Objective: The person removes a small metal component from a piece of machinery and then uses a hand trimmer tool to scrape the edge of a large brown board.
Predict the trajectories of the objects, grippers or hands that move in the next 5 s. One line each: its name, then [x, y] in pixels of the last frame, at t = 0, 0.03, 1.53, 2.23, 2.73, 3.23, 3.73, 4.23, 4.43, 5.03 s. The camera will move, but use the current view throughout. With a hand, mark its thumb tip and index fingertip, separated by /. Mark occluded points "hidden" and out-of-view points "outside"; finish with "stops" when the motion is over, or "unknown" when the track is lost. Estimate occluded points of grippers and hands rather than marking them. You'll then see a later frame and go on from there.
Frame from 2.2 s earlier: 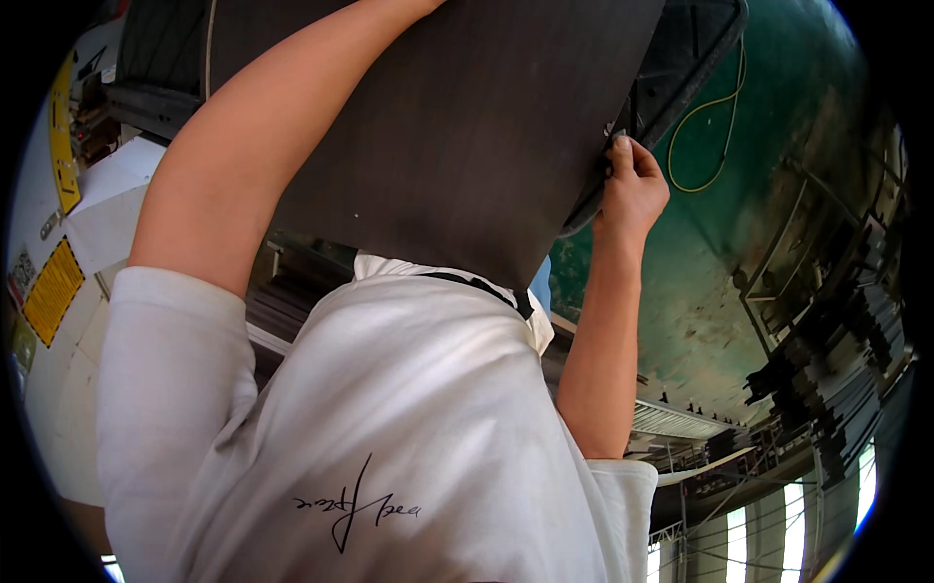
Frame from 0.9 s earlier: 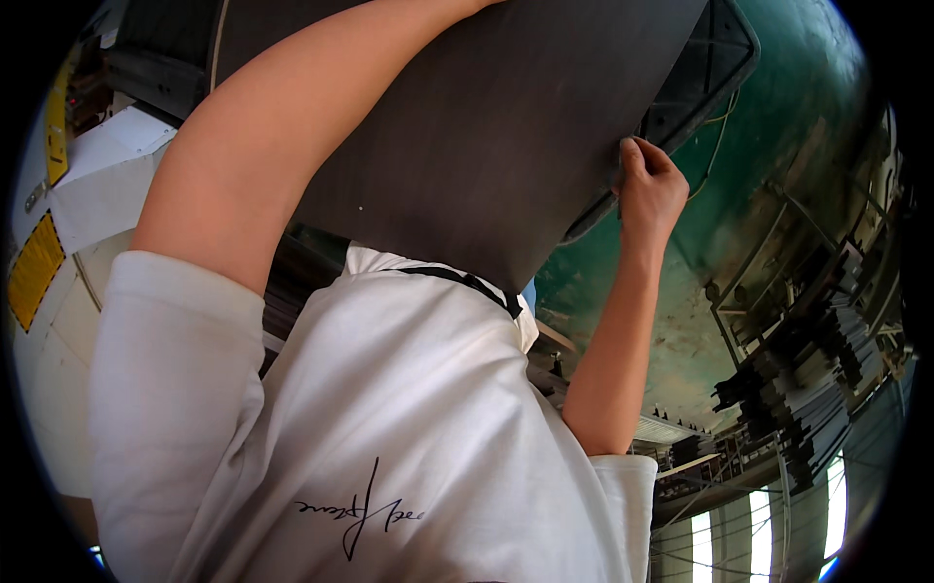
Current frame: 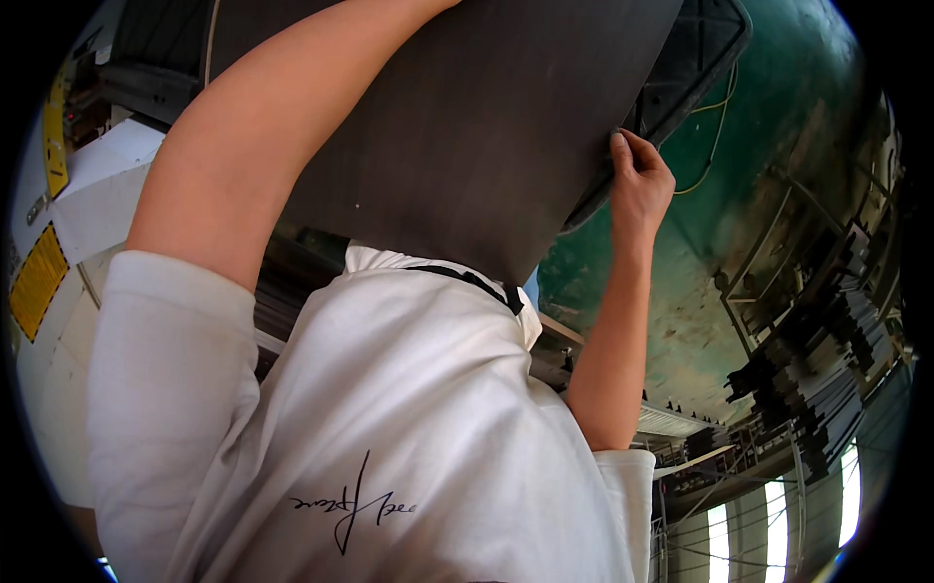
small dark hand trimmer tool: [614, 143] [613, 144] [657, 227] [773, 204] hidden hidden hidden hidden hidden hidden
small silver metal bit: hidden hidden outside [501, 33] hidden hidden hidden hidden hidden hidden
left hand: outside outside outside [504, 34]/[490, 33] unknown
right hand: [618, 135]/[619, 134] [616, 134]/[618, 134] [671, 188]/[661, 187] [785, 184]/[775, 175] unknown

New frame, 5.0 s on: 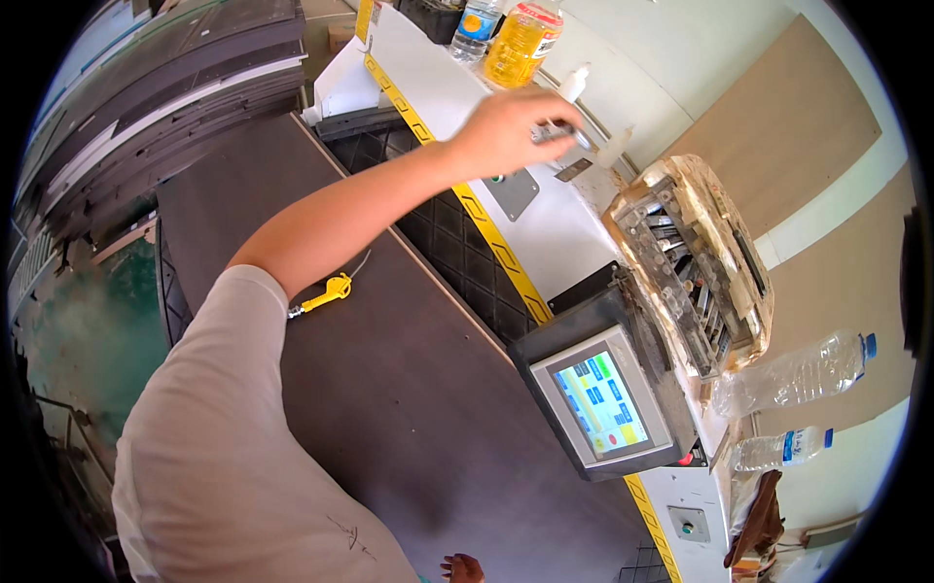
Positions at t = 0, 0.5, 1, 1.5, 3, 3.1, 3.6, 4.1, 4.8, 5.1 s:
small dark hand trimmer tool: hidden hidden hidden hidden hidden hidden [515, 540] [495, 536] [491, 571] [505, 555]
small silver metal bit: [560, 133] [580, 204] hidden hidden hidden hidden hidden hidden hidden hidden
dark cylindrical metal component: hidden hidden hidden hidden [527, 444] [505, 466] [471, 502] [464, 519] [459, 548] [543, 470]
left hand: [574, 148]/[580, 130] [593, 206]/[594, 191] [678, 255]/[671, 232] [662, 259]/[656, 240] [530, 469]/[562, 449] [509, 493]/[536, 471] [470, 526]/[495, 510] [464, 532]/[484, 522] [450, 572]/[476, 555] [535, 500]/[559, 480]
right hand: [463, 566]/[460, 559] [448, 573]/[451, 569] [444, 554]/[441, 551] [447, 562]/[447, 558] [508, 527]/[504, 517] [518, 528]/[522, 523] [493, 529]/[517, 527] [482, 532]/[505, 538] [477, 577]/[469, 565] [492, 550]/[491, 546]

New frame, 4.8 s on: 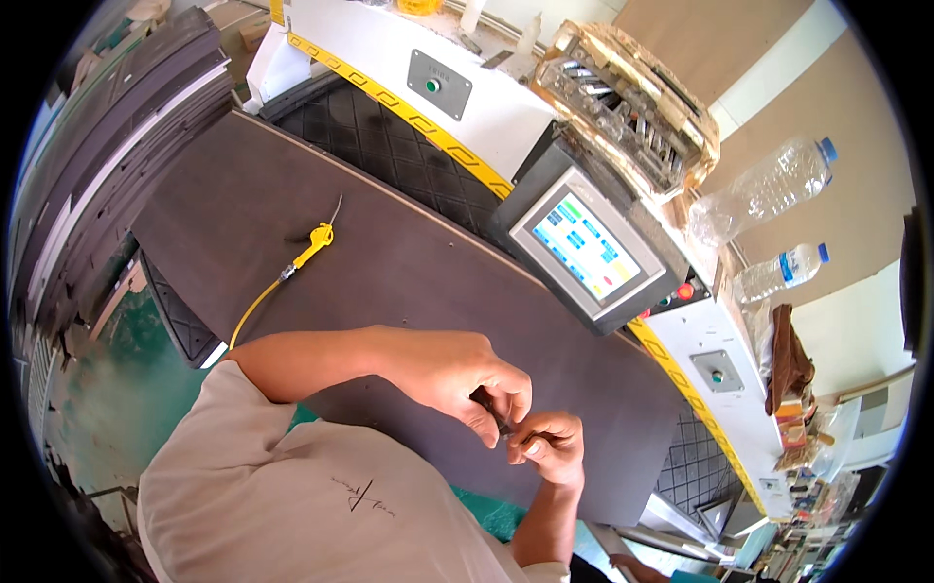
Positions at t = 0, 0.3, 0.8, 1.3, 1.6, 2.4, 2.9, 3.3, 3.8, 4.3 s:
small dark hand trimmer tool: [534, 437] [545, 426] [557, 414] [570, 399] [562, 401] hidden hidden hidden [349, 473] [252, 467]
dark cylindrical metal component: [492, 410] [538, 291] [557, 296] [528, 366] [524, 374] [592, 182] [616, 82] hidden hidden hidden
left hand: [492, 439]/[511, 414] [542, 324]/[557, 297] [559, 321]/[574, 299] [530, 389]/[545, 369] [524, 398]/[542, 379] [559, 343]/[583, 326] [616, 91]/[630, 79] [592, 121]/[620, 92] [243, 219]/[246, 208] [135, 228]/[139, 224]
right hand: [522, 445]/[512, 440] [530, 422]/[529, 422] [567, 408]/[562, 418] [548, 397]/[557, 387] [542, 394]/[562, 386] [558, 443]/[540, 439] [496, 454]/[489, 465] [469, 477]/[460, 485] [362, 466]/[355, 465] [265, 450]/[258, 456]

